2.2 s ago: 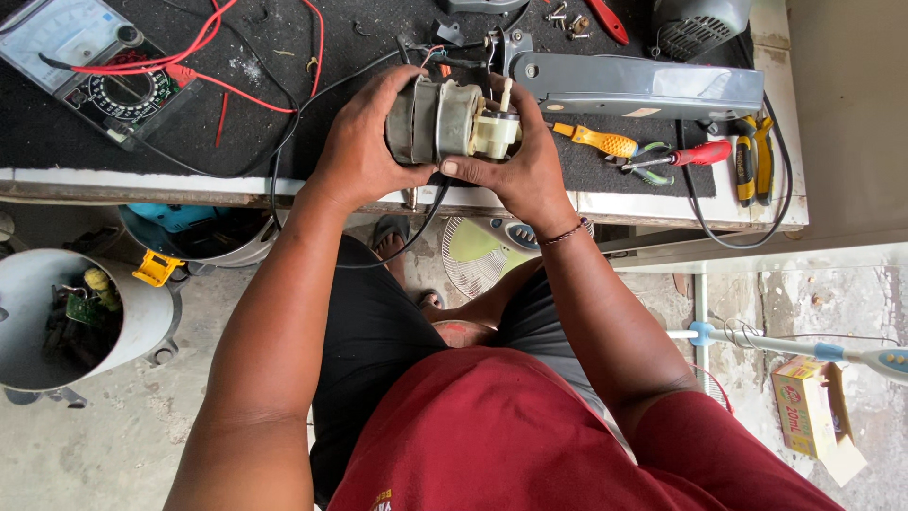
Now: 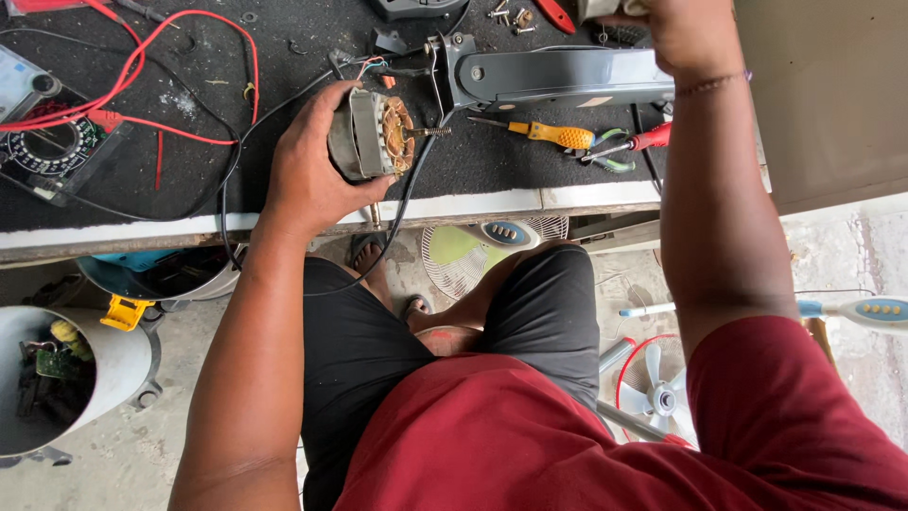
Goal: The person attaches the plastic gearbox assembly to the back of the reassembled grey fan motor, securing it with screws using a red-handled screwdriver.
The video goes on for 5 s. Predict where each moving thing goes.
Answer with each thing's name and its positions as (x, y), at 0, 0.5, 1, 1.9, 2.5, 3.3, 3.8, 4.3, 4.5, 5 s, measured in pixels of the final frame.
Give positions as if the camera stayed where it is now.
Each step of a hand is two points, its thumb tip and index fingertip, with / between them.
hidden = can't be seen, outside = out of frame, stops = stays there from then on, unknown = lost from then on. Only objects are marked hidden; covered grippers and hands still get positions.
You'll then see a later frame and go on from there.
motor end cover with white plastic gearbox: hidden outside (561, 5) (561, 26) stops
stator with copper windings: (382, 135) (382, 129) (371, 133) (365, 142) (368, 144) (379, 156) (381, 152) (383, 152) (383, 153) (396, 147)
rotor with steel shaft: (428, 132) (432, 130) (428, 130) (417, 128) (421, 129) (418, 142) (421, 141) (451, 138) (499, 127) (560, 126)
grey metal motor end cover with pin: (345, 139) (340, 122) (312, 142) (300, 175) (301, 179) (320, 191) (325, 183) (327, 181) (327, 181) (362, 176)
left hand: (390, 175)/(355, 87) (391, 174)/(355, 83) (386, 173)/(348, 84) (379, 176)/(341, 78) (381, 174)/(349, 84) (411, 191)/(378, 95) (410, 191)/(378, 96) (409, 191)/(379, 98) (408, 191)/(379, 97) (412, 183)/(387, 91)

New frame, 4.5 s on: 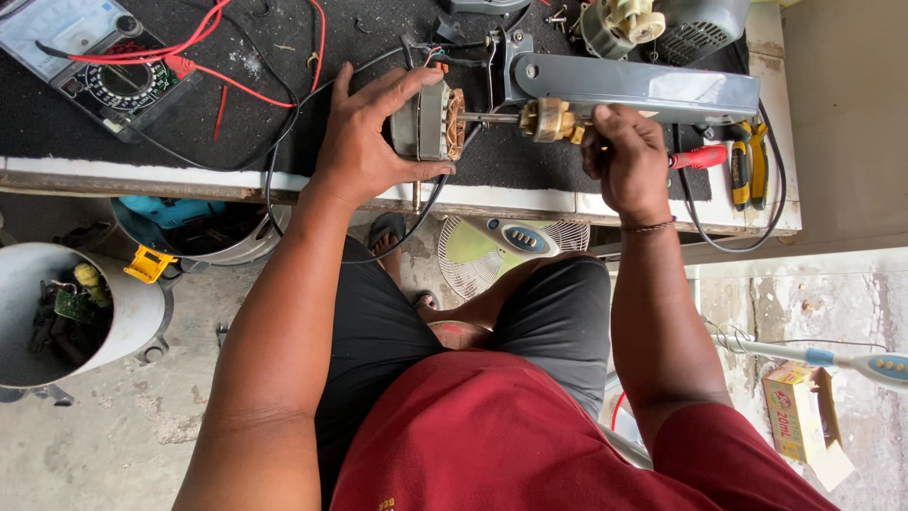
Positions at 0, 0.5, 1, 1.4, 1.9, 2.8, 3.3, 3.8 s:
stator with copper windings: (441, 122) (448, 116) (444, 82) (444, 71) (436, 70) stops
rotor with steel shaft: (546, 121) (606, 129) (592, 131) (575, 131) (566, 136) (547, 156) (549, 161) (574, 148)
grey metal motor end cover with pin: (404, 126) (444, 121) (471, 85) (463, 74) (447, 74) stops
left hand: (450, 171)/(439, 73) (456, 163)/(448, 67) (444, 132)/(454, 37) (455, 125)/(439, 13) (458, 128)/outside (524, 135)/(522, 134) (523, 141)/(524, 133) (439, 92)/(430, 92)
right hand: (600, 110)/(594, 143) (651, 143)/(628, 174) (626, 159)/(603, 181) (612, 161)/(582, 179) (603, 167)/(579, 181) (578, 187)/(555, 199) (579, 197)/(559, 201) (613, 187)/(591, 189)

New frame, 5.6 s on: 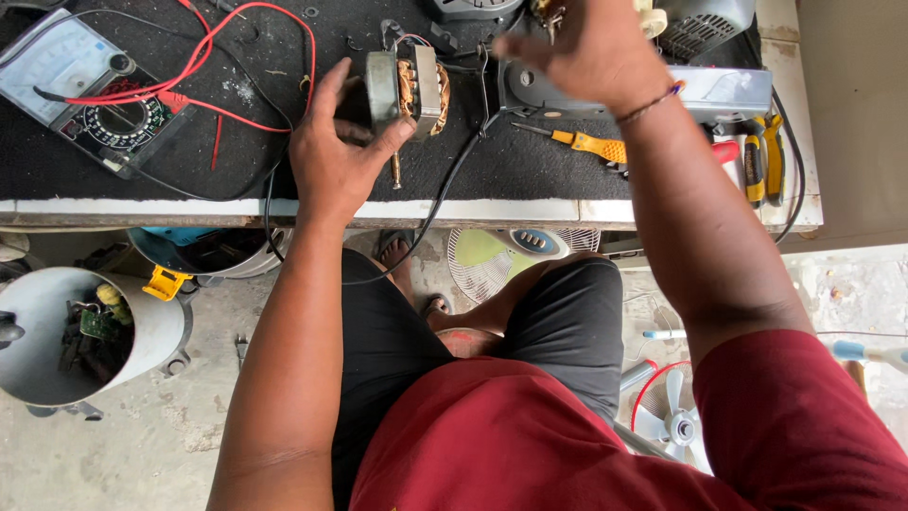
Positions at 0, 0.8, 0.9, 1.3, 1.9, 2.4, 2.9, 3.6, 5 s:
stator with copper windings: (424, 91) (440, 95) (440, 95) (440, 105) (449, 111) (460, 108) (468, 121) (497, 136) (516, 162)
grey metal motor end cover with pin: (382, 91) (374, 92) (377, 92) (385, 92) (393, 108) (400, 107) (397, 111) (380, 102) (431, 100)
left hand: (405, 128)/(347, 62) (372, 115)/(358, 67) (386, 125)/(363, 75) (400, 108)/(373, 88) (414, 98)/(392, 56) (420, 92)/(415, 50) (416, 74)/(422, 61) (380, 47)/(410, 60) (421, 92)/(430, 43)
right hand: (496, 43)/(543, 10) (452, 143)/(428, 39) (454, 140)/(433, 39) (459, 141)/(434, 49) (462, 144)/(435, 60) (472, 116)/(437, 50) (491, 135)/(444, 74) (526, 163)/(481, 82) (511, 201)/(533, 126)

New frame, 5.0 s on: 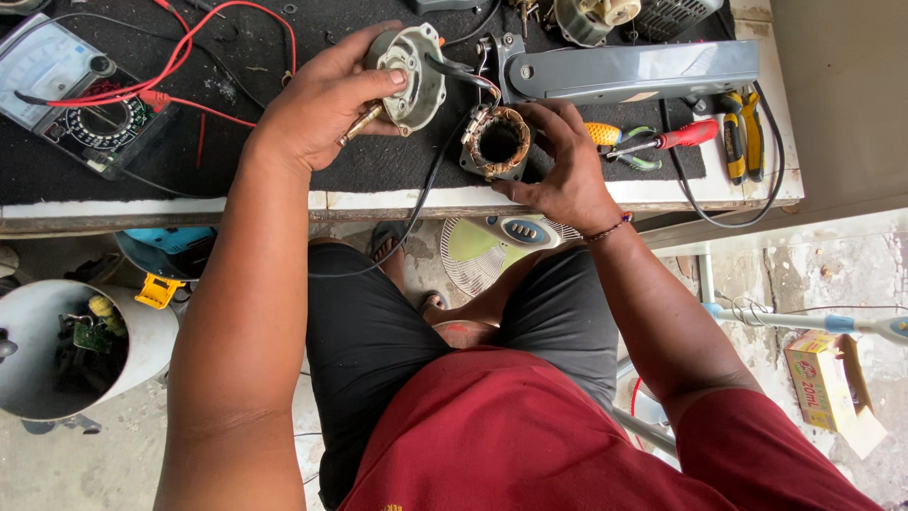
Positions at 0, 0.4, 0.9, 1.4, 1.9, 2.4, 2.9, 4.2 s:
stator with copper windings: (497, 143) (453, 127) (427, 108) (425, 107) (434, 115) (418, 99) (431, 100) (377, 74)
grey metal motor end cover with pin: (406, 78) (386, 43) (363, 32) (362, 62) (419, 49) (484, 82) (497, 87) (460, 130)
left hand: (398, 77)/(406, 29) (382, 42)/(394, 7) (359, 69)/(388, 22) (356, 107)/(365, 23) (404, 92)/outside (463, 116)/(496, 38) (465, 140)/(393, 45) (469, 145)/(428, 108)
right hand: (495, 184)/(512, 108) (445, 171)/(474, 101) (416, 154)/(451, 78) (423, 157)/(453, 72) (427, 153)/(435, 82) (518, 70)/(521, 91) (525, 60)/(500, 63) (488, 117)/(479, 92)

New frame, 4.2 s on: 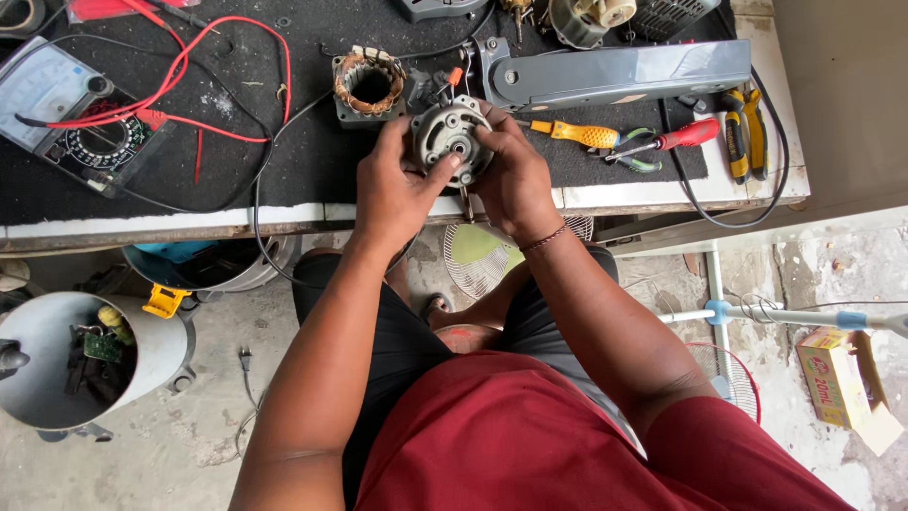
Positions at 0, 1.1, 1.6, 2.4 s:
left hand: (460, 158)/(419, 122) (433, 161)/(418, 118) (427, 160)/(417, 120) (426, 156)/(421, 124)
right hand: (480, 129)/(470, 103) (508, 77)/(482, 58) (472, 161)/(478, 141) (567, 154)/(569, 124)

